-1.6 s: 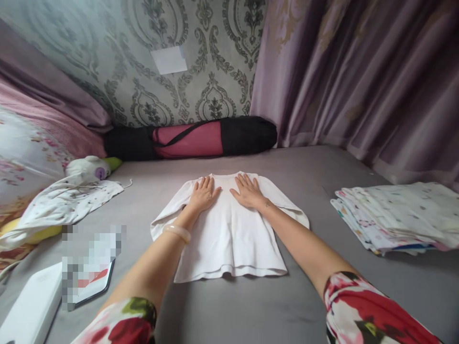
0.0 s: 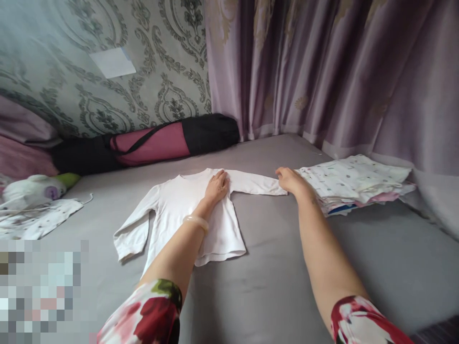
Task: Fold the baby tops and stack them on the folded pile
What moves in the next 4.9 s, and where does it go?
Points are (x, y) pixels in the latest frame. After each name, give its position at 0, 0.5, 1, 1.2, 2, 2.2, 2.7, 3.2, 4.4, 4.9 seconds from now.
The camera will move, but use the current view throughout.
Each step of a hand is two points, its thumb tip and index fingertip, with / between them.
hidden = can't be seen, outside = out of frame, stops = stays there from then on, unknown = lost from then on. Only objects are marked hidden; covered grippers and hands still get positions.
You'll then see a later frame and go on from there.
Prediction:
white long-sleeved baby top: (196, 214) (196, 214) (195, 214) (195, 214) (196, 213) (196, 213) (196, 213) (196, 213) (193, 214) (185, 217)
left hand: (227, 180)/(228, 173) (221, 182)/(226, 172) (230, 179)/(227, 172) (233, 180)/(228, 173) (232, 182)/(230, 173) (234, 182)/(230, 173) (234, 182)/(230, 174) (205, 184)/(203, 176) (138, 227)/(127, 228) (106, 225)/(118, 216)
right hand: (280, 178)/(274, 175) (272, 171)/(273, 171) (281, 166)/(280, 164) (280, 171)/(277, 169) (233, 184)/(233, 176) (239, 182)/(240, 175) (262, 178)/(266, 173) (251, 181)/(253, 174) (215, 181)/(220, 172) (214, 181)/(220, 172)

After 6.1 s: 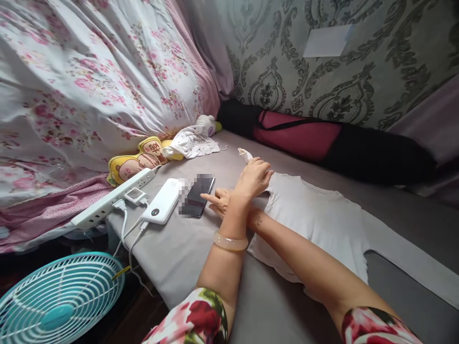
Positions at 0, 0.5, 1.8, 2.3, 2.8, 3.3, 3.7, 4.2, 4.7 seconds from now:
left hand: (271, 171)/(272, 172) (240, 170)/(251, 166) (224, 174)/(225, 172) (221, 168)/(222, 165) (282, 182)/(280, 177) (254, 180)/(248, 172) (242, 180)/(243, 169) (246, 180)/(244, 175) (327, 254)/(321, 248)

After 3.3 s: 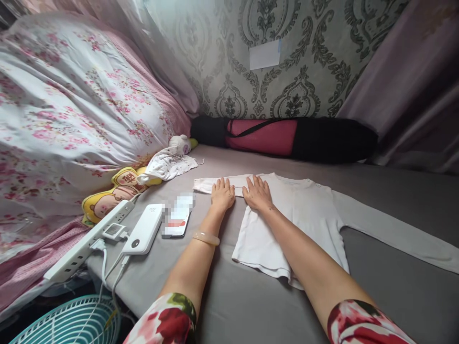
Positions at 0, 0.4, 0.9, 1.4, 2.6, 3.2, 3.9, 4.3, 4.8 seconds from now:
left hand: (232, 186)/(227, 180) (221, 189)/(220, 178) (223, 188)/(221, 183) (300, 241)/(296, 236) (387, 324)/(379, 326) (248, 231)/(247, 234) (248, 242)/(235, 247) (243, 244)/(235, 237) (241, 244)/(236, 243)
right hand: (244, 187)/(248, 178) (243, 187)/(247, 178) (262, 229)/(260, 209) (354, 230)/(343, 224) (361, 224)/(348, 222) (365, 251)/(358, 253) (365, 285)/(369, 297) (366, 294)/(349, 277) (359, 282)/(341, 271)

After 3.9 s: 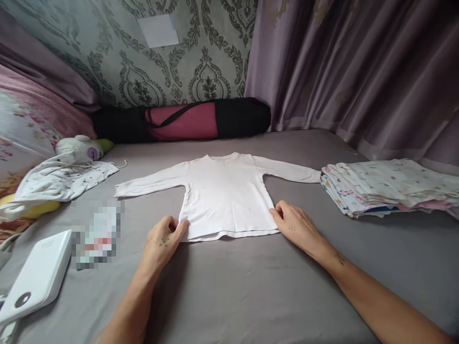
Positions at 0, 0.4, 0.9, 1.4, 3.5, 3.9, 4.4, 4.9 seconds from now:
white long-sleeved baby top: (226, 193) (224, 194) (224, 194) (224, 195) (220, 195) (224, 194) (224, 194) (217, 194)
left hand: (188, 221)/(178, 231) (183, 224)/(177, 223) (182, 226)/(180, 228) (180, 226)/(181, 228) (172, 233)/(172, 239) (171, 235)/(172, 239) (170, 237)/(170, 244) (169, 240)/(165, 250)
right hand: (274, 210)/(277, 216) (274, 215)/(267, 210) (270, 210)/(262, 209) (237, 179)/(243, 169) (179, 212)/(178, 219) (179, 183)/(176, 184) (190, 171)/(185, 170) (182, 197)/(186, 183)

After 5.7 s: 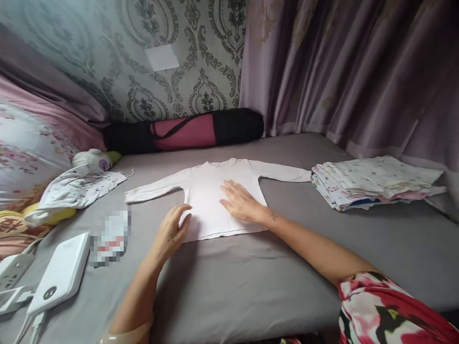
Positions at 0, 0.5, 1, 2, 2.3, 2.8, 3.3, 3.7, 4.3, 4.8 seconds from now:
white long-sleeved baby top: (224, 195) (224, 195) (224, 195) (224, 195) (227, 194) (226, 195) (232, 188) (233, 186) (232, 192) (227, 201)
left hand: (190, 216)/(192, 211) (230, 206)/(238, 196) (242, 224)/(239, 206) (247, 237)/(252, 237) (248, 205)/(252, 209) (253, 172)/(253, 164) (259, 178)/(252, 164) (263, 181)/(256, 164) (232, 158)/(232, 161) (225, 165)/(223, 166)
right hand: (221, 203)/(220, 189) (240, 227)/(232, 209) (255, 217)/(248, 230) (296, 169)/(293, 168) (300, 170)/(297, 169) (296, 169)/(296, 167) (295, 145)/(300, 148) (287, 140)/(293, 137) (265, 144)/(271, 139) (255, 152)/(256, 151)

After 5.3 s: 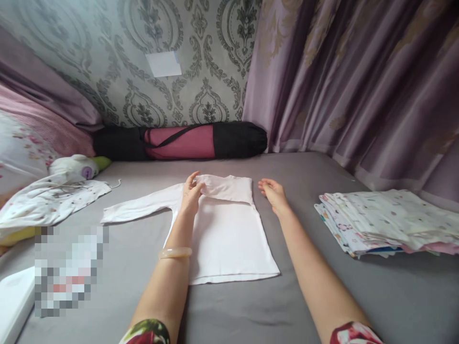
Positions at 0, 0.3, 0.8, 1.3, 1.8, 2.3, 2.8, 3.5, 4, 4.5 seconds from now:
left hand: (205, 185)/(199, 172) (201, 188)/(196, 181) (199, 191)/(200, 181) (198, 191)/(203, 185) (196, 190)/(200, 185) (195, 191)/(200, 186) (196, 190)/(200, 185) (190, 187)/(193, 183) (185, 189)/(189, 181) (182, 186)/(184, 178)
right hand: (263, 183)/(260, 181) (247, 191)/(245, 181) (249, 195)/(247, 186) (233, 188)/(242, 179) (233, 188)/(242, 180) (228, 188)/(230, 178) (213, 196)/(218, 185) (202, 199)/(207, 188) (194, 197)/(199, 186) (186, 202)/(192, 189)

